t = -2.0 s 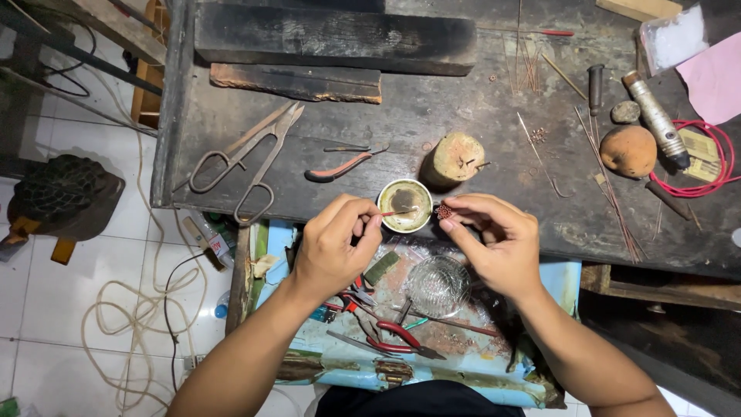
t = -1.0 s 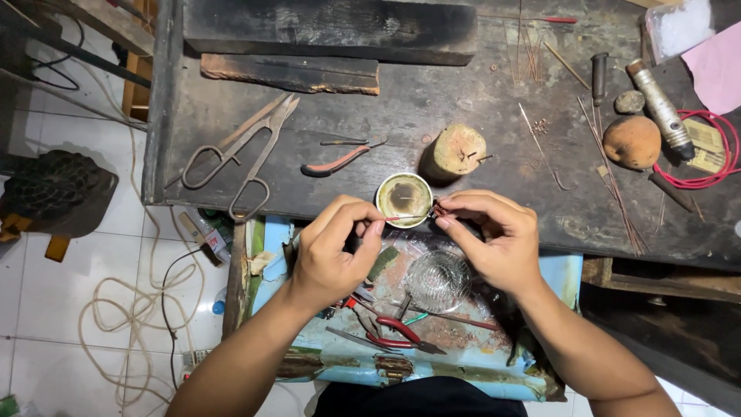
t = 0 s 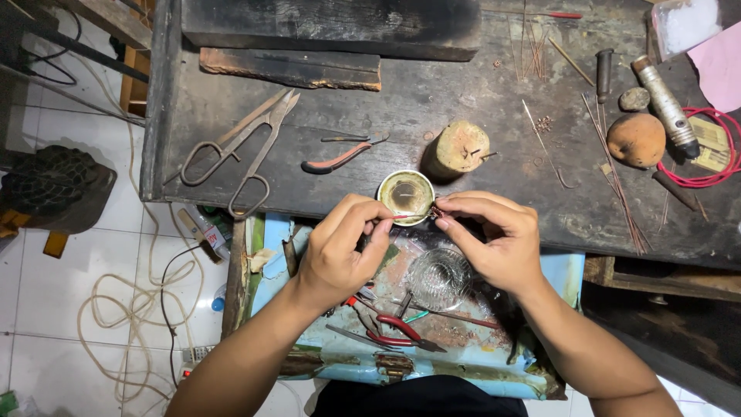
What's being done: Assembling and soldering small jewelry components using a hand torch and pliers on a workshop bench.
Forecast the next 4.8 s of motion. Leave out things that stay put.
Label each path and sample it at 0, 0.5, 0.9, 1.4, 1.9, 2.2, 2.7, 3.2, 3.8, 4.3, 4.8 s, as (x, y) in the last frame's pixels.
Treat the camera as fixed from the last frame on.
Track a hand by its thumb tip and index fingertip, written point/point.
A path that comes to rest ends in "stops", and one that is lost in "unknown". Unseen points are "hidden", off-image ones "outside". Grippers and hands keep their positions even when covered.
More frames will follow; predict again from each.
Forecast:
thin red applicator stick: (406, 217) (407, 218) (407, 218) (406, 218) (406, 217) (407, 218) (407, 219) (406, 218) (406, 218) (393, 206) (394, 206)
left hand: (390, 216)/(393, 215) (390, 217)/(394, 213) (388, 216)/(394, 214) (388, 217)/(391, 216) (389, 217)/(393, 213) (391, 217)/(393, 216) (388, 219)/(393, 218) (388, 219)/(393, 218) (388, 218)/(393, 217) (376, 208)/(378, 209) (377, 208)/(379, 211)

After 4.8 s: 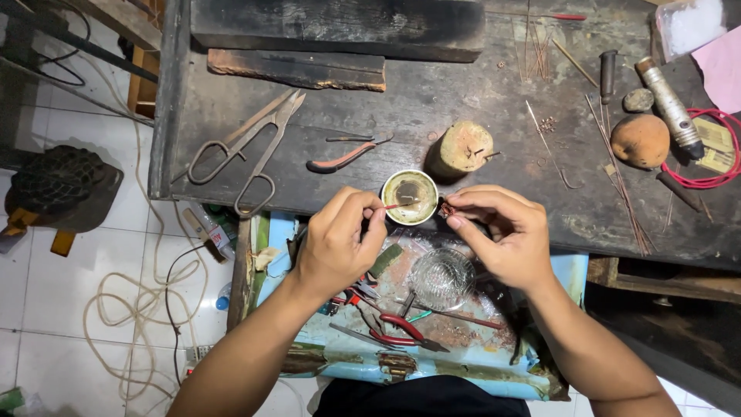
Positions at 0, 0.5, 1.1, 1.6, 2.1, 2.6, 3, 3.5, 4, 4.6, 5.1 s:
thin red applicator stick: (397, 205) (399, 207) (401, 206) (410, 220) (413, 223) (416, 222) (415, 223) (414, 224) (413, 224) (403, 219) (395, 209)
left hand: (380, 207)/(382, 210) (382, 209)/(383, 211) (384, 208)/(386, 211) (393, 220)/(395, 221) (399, 223)/(402, 224) (399, 223)/(403, 224) (400, 224)/(405, 223) (399, 223)/(404, 222) (399, 224)/(404, 223) (390, 218)/(392, 219) (378, 211)/(379, 216)

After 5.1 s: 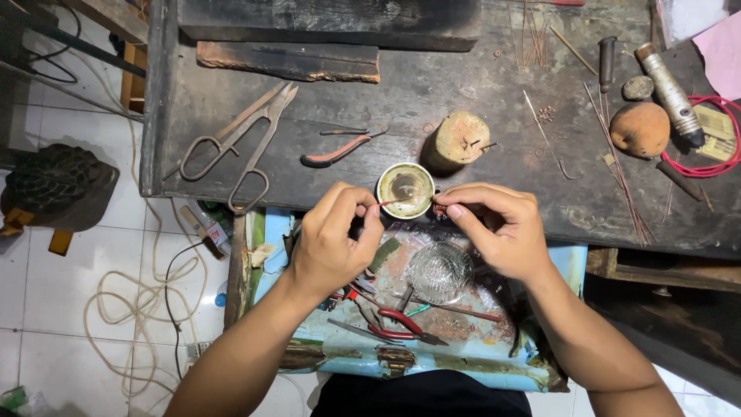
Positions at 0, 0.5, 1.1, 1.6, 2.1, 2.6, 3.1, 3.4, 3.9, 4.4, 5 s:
thin red applicator stick: (390, 202) (390, 202) (404, 217) (407, 217) (407, 217) (407, 217) (407, 216) (408, 216) (390, 198) (391, 197) (405, 207)
left hand: (373, 204)/(375, 209) (371, 203)/(373, 210) (391, 218)/(393, 220) (395, 217)/(399, 216) (395, 218)/(400, 215) (392, 219)/(397, 216) (391, 218)/(399, 215) (393, 217)/(400, 214) (373, 200)/(377, 203) (373, 200)/(376, 205) (388, 210)/(391, 208)

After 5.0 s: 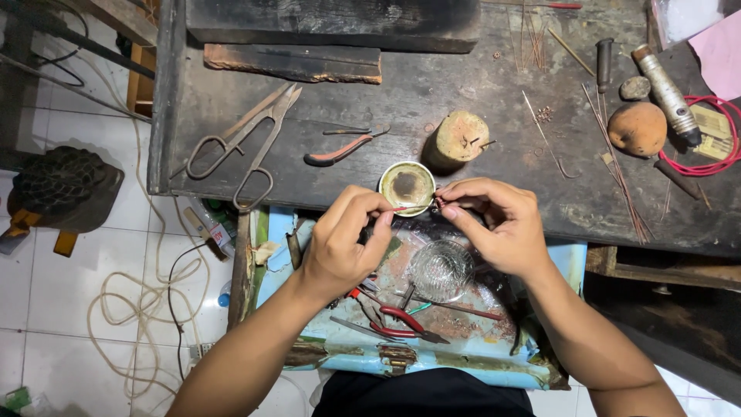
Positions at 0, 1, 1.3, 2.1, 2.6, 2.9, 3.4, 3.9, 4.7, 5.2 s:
small copper jewelry piece: (440, 203) (439, 202) (442, 205) (436, 193) (336, 54) outside (164, 32) (80, 166) (36, 224) (42, 216)
thin red applicator stick: (405, 208) (402, 204) (394, 195) (368, 165) stops
large metal shears: (251, 144) (251, 144) (251, 144) (251, 144) (251, 144) (251, 144) (251, 144) (223, 141) (225, 137) (226, 113)
left hand: (389, 210)/(391, 209) (384, 206)/(387, 205) (382, 201)/(379, 194) (444, 212)/(431, 194) (340, 70)/(330, 64) outside (181, 46)/(157, 41) (96, 168)/(68, 163) (48, 226)/(21, 218) (59, 216)/(26, 215)
right hand: (444, 207)/(448, 199) (442, 209)/(448, 200) (440, 214)/(449, 203) (443, 208)/(463, 202) (473, 185)/(493, 176) (516, 151)/(523, 135) outside (256, 129)/(218, 96) (264, 107)/(238, 76) (275, 112)/(243, 69)

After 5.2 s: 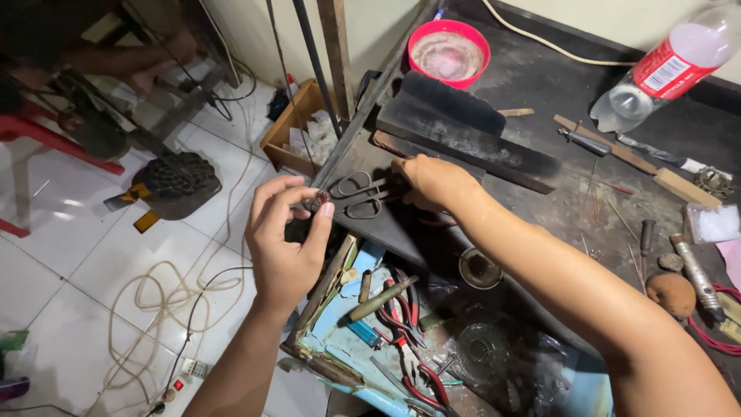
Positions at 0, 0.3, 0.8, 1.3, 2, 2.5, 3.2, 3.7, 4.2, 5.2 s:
small copper jewelry piece: (322, 198) (322, 198) (322, 191) (338, 211) (333, 213) (373, 217) (431, 221) (412, 155) (400, 148) (382, 192)
large metal shears: (379, 190) (383, 193) (406, 181) (416, 327) (505, 248) outside outside outside stops
long black rectangular block: (467, 144) (467, 144) (467, 144) (467, 144) (467, 144) (467, 144) (467, 144) (467, 144) (467, 153) (450, 190)
narrow charred slab with orange edge: (423, 153) (423, 153) (423, 153) (423, 153) (423, 153) (423, 153) (423, 153) (423, 153) (435, 173) (417, 213)
black slab with jagged edge: (453, 102) (453, 102) (453, 102) (453, 102) (453, 102) (453, 102) (453, 102) (453, 102) (452, 110) (438, 146)
left hand: (329, 202)/(315, 194) (329, 203)/(317, 192) (332, 196)/(318, 186) (344, 222)/(332, 202) (339, 226)/(328, 211) (376, 230)/(367, 214) (432, 234)/(426, 216) (415, 166)/(407, 157) (403, 156)/(395, 154) (388, 198)/(378, 191)
right hand: (408, 202)/(399, 170) (409, 202)/(401, 175) (453, 189)/(429, 160) (446, 322)/(434, 305) (509, 244)/(507, 223) outside (739, 373)/outside (590, 188)/(599, 155) (506, 125)/(507, 122) (503, 174)/(497, 160)

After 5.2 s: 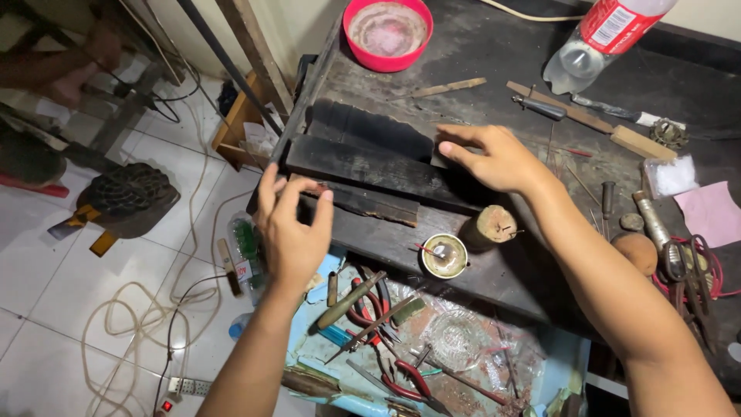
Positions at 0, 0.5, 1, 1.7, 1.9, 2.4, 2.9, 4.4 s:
small copper jewelry piece: (321, 189) (402, 177) (402, 179) (401, 176) (400, 174) (403, 174) (402, 173) (407, 163)
narrow charred slab with orange edge: (364, 204) (330, 194) stops
light blue tool drawer: (426, 345) (426, 345) (426, 345) (426, 345) (426, 345) (426, 345) (428, 350) (445, 289)
left hand: (329, 194)/(316, 189) (403, 183)/(394, 179) (406, 186)/(397, 181) (403, 182)/(395, 177) (403, 182)/(395, 178) (407, 183)/(397, 178) (403, 182)/(398, 176) (225, 144)/(227, 137)
right hand: (445, 148)/(439, 134) (582, 279)/(589, 254) (556, 336)/(562, 319) (500, 356)/(502, 339) (452, 360)/(450, 345) (373, 397)/(369, 391) (368, 387)/(369, 377) (385, 311)/(410, 305)

